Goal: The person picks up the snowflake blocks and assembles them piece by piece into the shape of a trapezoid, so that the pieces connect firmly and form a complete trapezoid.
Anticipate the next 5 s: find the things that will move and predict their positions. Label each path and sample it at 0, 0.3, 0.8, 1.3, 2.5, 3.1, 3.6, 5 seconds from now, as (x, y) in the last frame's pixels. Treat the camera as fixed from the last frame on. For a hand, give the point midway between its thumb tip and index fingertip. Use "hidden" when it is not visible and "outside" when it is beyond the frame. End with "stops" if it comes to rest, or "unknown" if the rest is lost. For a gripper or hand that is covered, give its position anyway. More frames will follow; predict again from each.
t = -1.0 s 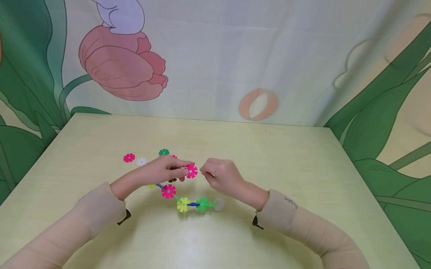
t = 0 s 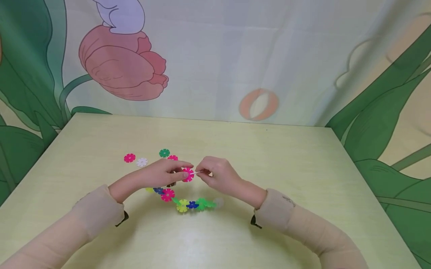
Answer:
multicolored snowflake block chain: (168, 195) (160, 198) (114, 204) (106, 202) (157, 187) (159, 186) (161, 186) (95, 206)
white snowflake block: (197, 173) (188, 176) (146, 181) (137, 180) (189, 169) (191, 170) (191, 170) hidden
pink snowflake block: (173, 158) (173, 158) (173, 158) (170, 160) (200, 168) (200, 167) (199, 168) (131, 180)
left hand: (192, 170) (190, 173) (154, 181) (146, 180) (191, 169) (194, 169) (195, 169) (140, 182)
right hand: (198, 171) (190, 174) (180, 159) (175, 159) (201, 165) (201, 165) (199, 165) (166, 173)

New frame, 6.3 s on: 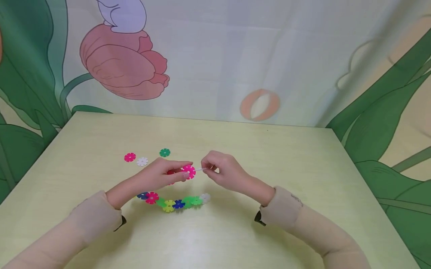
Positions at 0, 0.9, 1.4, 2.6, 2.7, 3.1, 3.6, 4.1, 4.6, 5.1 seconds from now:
multicolored snowflake block chain: (152, 198) (153, 202) (153, 204) (86, 214) (86, 214) (93, 211) (118, 204) (143, 199) stops
pink snowflake block: (189, 172) (191, 175) (190, 177) (125, 181) (125, 180) (129, 178) (153, 177) (175, 175) stops
white snowflake block: (201, 170) (202, 172) (201, 175) (133, 178) (133, 178) (137, 175) (164, 176) (186, 173) stops
yellow snowflake block: (161, 163) (161, 163) (161, 163) (161, 163) (161, 163) (166, 168) (185, 172) (198, 172) stops
left hand: (193, 168) (199, 173) (198, 174) (141, 179) (142, 178) (149, 176) (170, 175) (190, 174) (192, 174) (192, 178)
right hand: (205, 167) (204, 169) (203, 172) (171, 161) (167, 161) (171, 166) (191, 169) (202, 169) (200, 169) (199, 172)

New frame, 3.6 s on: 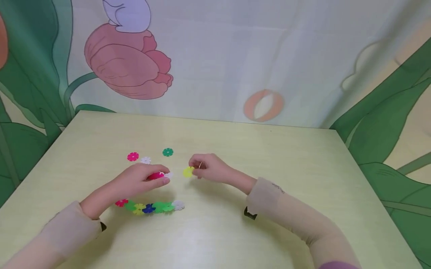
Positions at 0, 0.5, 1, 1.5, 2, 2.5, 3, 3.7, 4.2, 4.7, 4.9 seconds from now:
multicolored snowflake block chain: (122, 203) (147, 198) (150, 197) (149, 198) (148, 209) (100, 224) (101, 225) (135, 219) (167, 219) (172, 218) (171, 218)
pink snowflake block: (157, 176) (178, 174) (181, 173) (181, 175) (175, 176) (124, 179) (123, 182) (156, 179) (183, 178) stops
white snowflake block: (168, 176) (190, 173) (192, 173) (191, 175) (183, 172) hidden hidden hidden hidden hidden hidden
yellow snowflake block: (189, 172) (202, 172) (203, 172) (200, 174) (192, 170) (140, 171) (140, 170) (168, 161) (193, 158) stops
dark green snowflake block: (168, 152) (168, 152) (168, 152) (168, 152) (168, 152) (168, 152) (168, 155) (192, 169) (203, 162) stops
left hand: (174, 175) (194, 173) (196, 173) (196, 177) (191, 172) (143, 177) (144, 175) (174, 158) (197, 156) stops
right hand: (194, 168) (205, 168) (204, 169) (203, 172) (194, 163) (177, 149) (172, 153) (196, 166) (207, 161) stops

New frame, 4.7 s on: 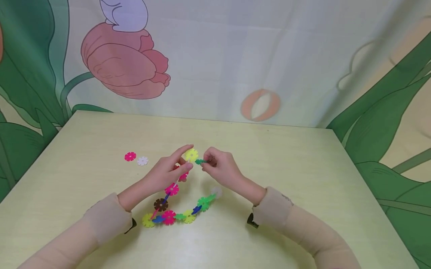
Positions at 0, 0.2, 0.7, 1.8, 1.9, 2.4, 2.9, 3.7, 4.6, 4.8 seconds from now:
multicolored snowflake block chain: (169, 217) (168, 217) (168, 219) (159, 216) (161, 217) (173, 220) (177, 220) (183, 220) (187, 223) (186, 223)
white snowflake block: (177, 182) (175, 182) (176, 183) hidden hidden (177, 182) (179, 183) (183, 183) (172, 188) (164, 190)
pink snowflake block: (182, 176) (181, 176) (182, 176) (178, 175) (179, 175) (183, 173) (184, 174) (187, 173) (170, 178) (161, 180)
white snowflake block: hidden hidden hidden hidden hidden hidden hidden hidden (168, 169) (159, 172)
yellow snowflake block: (191, 155) (190, 156) (192, 157) (189, 158) (189, 157) (189, 155) (190, 155) (190, 154) (167, 158) (155, 162)
dark green snowflake block: (200, 161) (201, 160) (200, 161) (201, 161) (201, 162) (197, 163) (195, 163) (194, 160) (175, 164) (164, 166)
left hand: (196, 155) (195, 154) (194, 153) (192, 154) (192, 154) (192, 154) (193, 154) (193, 153) (178, 161) (169, 162)
right hand: (204, 161) (204, 160) (204, 162) (205, 161) (204, 161) (202, 164) (199, 164) (198, 163) (187, 163) (188, 159)

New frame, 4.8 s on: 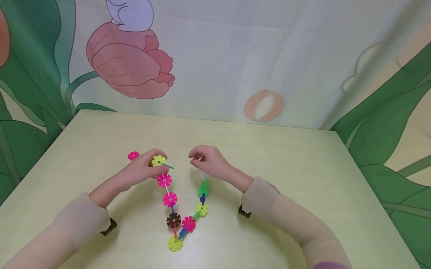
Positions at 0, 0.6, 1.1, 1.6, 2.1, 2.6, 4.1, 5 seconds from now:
multicolored snowflake block chain: (189, 223) (159, 235) (155, 234) (171, 225) (199, 218) (209, 219) (214, 218) (214, 222)
white snowflake block: (167, 190) (133, 202) (129, 201) (149, 193) (178, 187) (189, 187) (192, 187) (189, 191)
pink snowflake block: (164, 180) (130, 192) (126, 191) (145, 183) (175, 177) (186, 178) (188, 178) (185, 182)
white snowflake block: (162, 172) (127, 185) (123, 185) (143, 177) (172, 170) hidden hidden hidden
yellow snowflake block: (159, 161) (124, 174) (119, 174) (139, 165) (168, 158) (179, 159) (179, 161) (175, 166)
dark green snowflake block: (168, 166) (134, 177) (129, 176) (148, 168) (178, 162) (189, 163) (190, 164) (186, 168)
white snowflake block: (146, 160) (146, 160) (147, 163) (184, 162) (222, 158) (211, 162) (201, 166) (195, 170)
left hand: (172, 162) (143, 172) (139, 171) (157, 164) (184, 157) (192, 159) (193, 161) (191, 166)
right hand: (192, 159) (165, 156) (153, 163) (185, 162) (216, 155) (209, 158) (200, 162) (194, 166)

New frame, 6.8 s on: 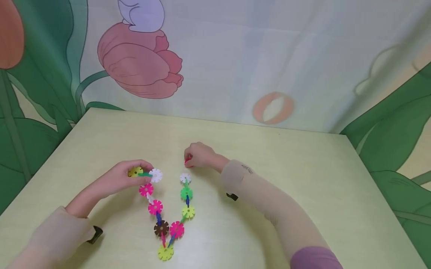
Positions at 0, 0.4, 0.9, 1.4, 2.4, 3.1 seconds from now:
multicolored snowflake block chain: (176, 229) (198, 226) (204, 225) (203, 226) (225, 209) (228, 208)
white snowflake block: (151, 199) (175, 194) (182, 193) (183, 191) (200, 182) (202, 186)
pink snowflake block: (146, 190) (171, 184) (178, 183) (180, 181) (195, 174) (196, 178)
yellow snowflake block: (135, 173) (161, 167) (169, 165) (173, 163) (184, 158) hidden
dark green snowflake block: (145, 175) (171, 170) (178, 168) (181, 167) hidden hidden
white snowflake block: (156, 176) (180, 172) (188, 170) (191, 170) (202, 162) (203, 165)
pink snowflake block: (188, 158) (200, 165) (199, 163) (213, 155) (213, 161) (214, 165)
left hand: (160, 172) (182, 168) (188, 168) (192, 165) (201, 157) (203, 158)
right hand: (189, 162) (208, 163) (198, 165) (211, 156) (212, 162) (212, 165)

